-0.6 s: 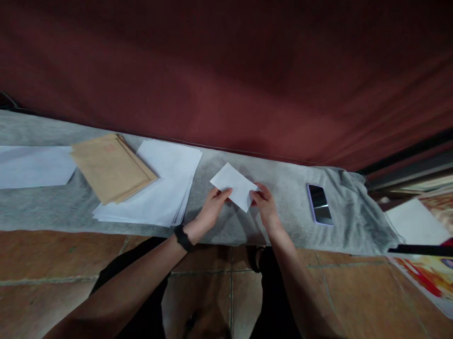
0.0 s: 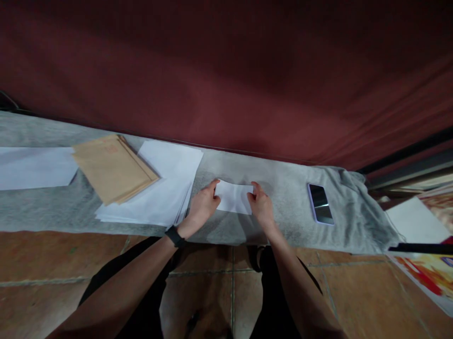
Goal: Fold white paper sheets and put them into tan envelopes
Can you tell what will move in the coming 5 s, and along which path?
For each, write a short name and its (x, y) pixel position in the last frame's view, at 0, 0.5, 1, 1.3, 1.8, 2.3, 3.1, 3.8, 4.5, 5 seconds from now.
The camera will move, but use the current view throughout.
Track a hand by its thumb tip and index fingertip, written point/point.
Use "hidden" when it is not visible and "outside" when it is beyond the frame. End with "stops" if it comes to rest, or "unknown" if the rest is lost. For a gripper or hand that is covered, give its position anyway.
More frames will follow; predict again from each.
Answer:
left hand: (215, 197)/(218, 182) (225, 199)/(227, 191) (231, 204)/(237, 188) (229, 202)/(232, 187) (227, 200)/(225, 184) (227, 199)/(218, 183) (233, 204)/(233, 187) (230, 203)/(234, 187) (229, 200)/(227, 185) (230, 202)/(222, 184)
right hand: (250, 194)/(251, 183) (250, 194)/(248, 184) (232, 200)/(232, 188) (232, 202)/(235, 189) (235, 204)/(242, 189) (241, 203)/(248, 189) (244, 199)/(244, 187) (232, 201)/(235, 189) (237, 204)/(242, 189) (248, 204)/(251, 190)

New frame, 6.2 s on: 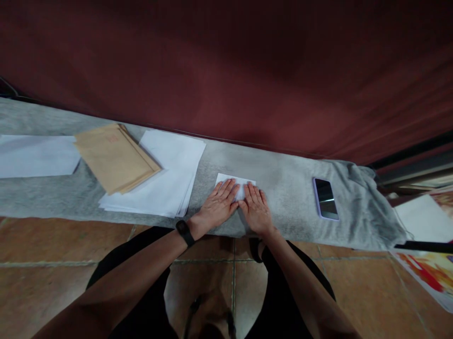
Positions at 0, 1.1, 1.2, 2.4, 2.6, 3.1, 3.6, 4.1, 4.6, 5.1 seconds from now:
left hand: (237, 203)/(239, 187) (229, 190)/(220, 174) (228, 189)/(219, 174) (230, 191)/(225, 175) (228, 190)/(222, 174) (227, 188)/(220, 172) (237, 207)/(242, 192) (233, 201)/(235, 185) (231, 197)/(230, 180) (230, 191)/(225, 175)
right hand: (241, 202)/(245, 187) (255, 196)/(258, 184) (255, 196)/(259, 183) (244, 195)/(250, 181) (248, 195)/(252, 182) (255, 193)/(256, 181) (236, 201)/(237, 185) (238, 202)/(242, 186) (241, 200)/(246, 185) (248, 198)/(253, 184)

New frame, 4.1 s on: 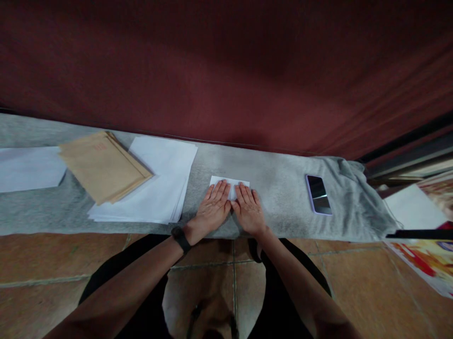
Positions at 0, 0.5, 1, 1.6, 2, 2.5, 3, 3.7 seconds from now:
folded white paper sheet: (231, 190) (231, 190) (232, 193) (231, 192) (229, 193) (230, 193) (233, 187) (233, 178)
left hand: (227, 203)/(229, 187) (225, 199)/(224, 182) (224, 193)/(218, 177) (221, 188)/(219, 174) (217, 187)/(213, 173) (217, 185)/(216, 186) (221, 182)/(218, 183) (222, 188)/(222, 178)
right hand: (233, 203)/(236, 188) (235, 202)/(240, 186) (243, 199)/(247, 185) (244, 198)/(248, 185) (245, 198)/(248, 185) (246, 198)/(248, 185) (233, 203)/(234, 184) (241, 185)/(240, 185)

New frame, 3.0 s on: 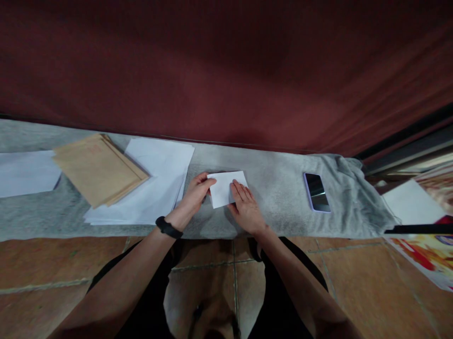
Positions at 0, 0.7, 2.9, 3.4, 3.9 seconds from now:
folded white paper sheet: (227, 187) (231, 179) (222, 189) (229, 180) (229, 180)
tan envelope: (97, 169) (97, 169) (164, 156) (205, 170) (221, 170)
left hand: (218, 182)/(215, 183) (219, 188)/(219, 179) (152, 173)/(142, 168) (210, 185)/(201, 172) (224, 192)/(218, 179)
right hand: (231, 203)/(231, 184) (238, 185)/(237, 185) (234, 185)/(234, 179) (228, 185)/(225, 182) (237, 183)/(233, 178)

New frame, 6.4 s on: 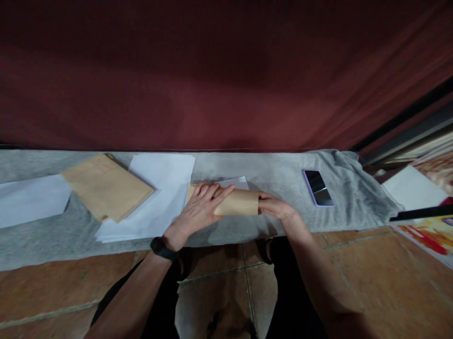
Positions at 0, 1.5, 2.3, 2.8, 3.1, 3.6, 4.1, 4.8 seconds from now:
folded white paper sheet: (233, 184) (245, 181) (249, 181) (246, 182) hidden hidden hidden hidden
tan envelope: (224, 201) (197, 190) (217, 191) (216, 191) (216, 192) (218, 189) (222, 175) (218, 175)
left hand: (224, 213)/(233, 186) (199, 206)/(196, 174) (219, 209)/(219, 175) (216, 207)/(219, 176) (217, 207)/(220, 176) (217, 204)/(219, 175) (214, 185)/(193, 168) (230, 194)/(226, 186)
right hand: (245, 196)/(243, 195) (260, 183)/(262, 189) (239, 194)/(235, 198) (244, 189)/(240, 194) (243, 191)/(240, 195) (244, 190)/(243, 188) (246, 190)/(244, 187) (242, 191)/(239, 189)

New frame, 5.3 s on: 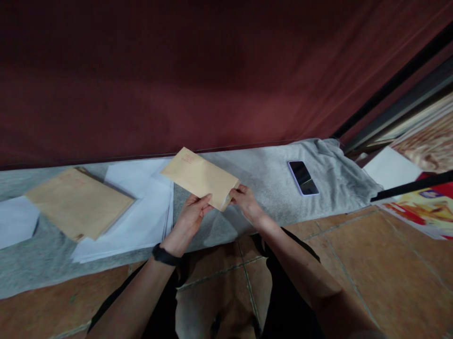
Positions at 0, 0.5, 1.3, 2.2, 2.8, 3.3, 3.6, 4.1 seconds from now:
tan envelope: (200, 177) (200, 177) (217, 196) (214, 190) stops
left hand: (214, 196)/(209, 188) (213, 197)/(209, 187) (211, 211)/(207, 202) (220, 188)/(221, 178) (226, 190)/(230, 176) (229, 221)/(229, 203) (226, 227)/(230, 212) (219, 222)/(229, 217)

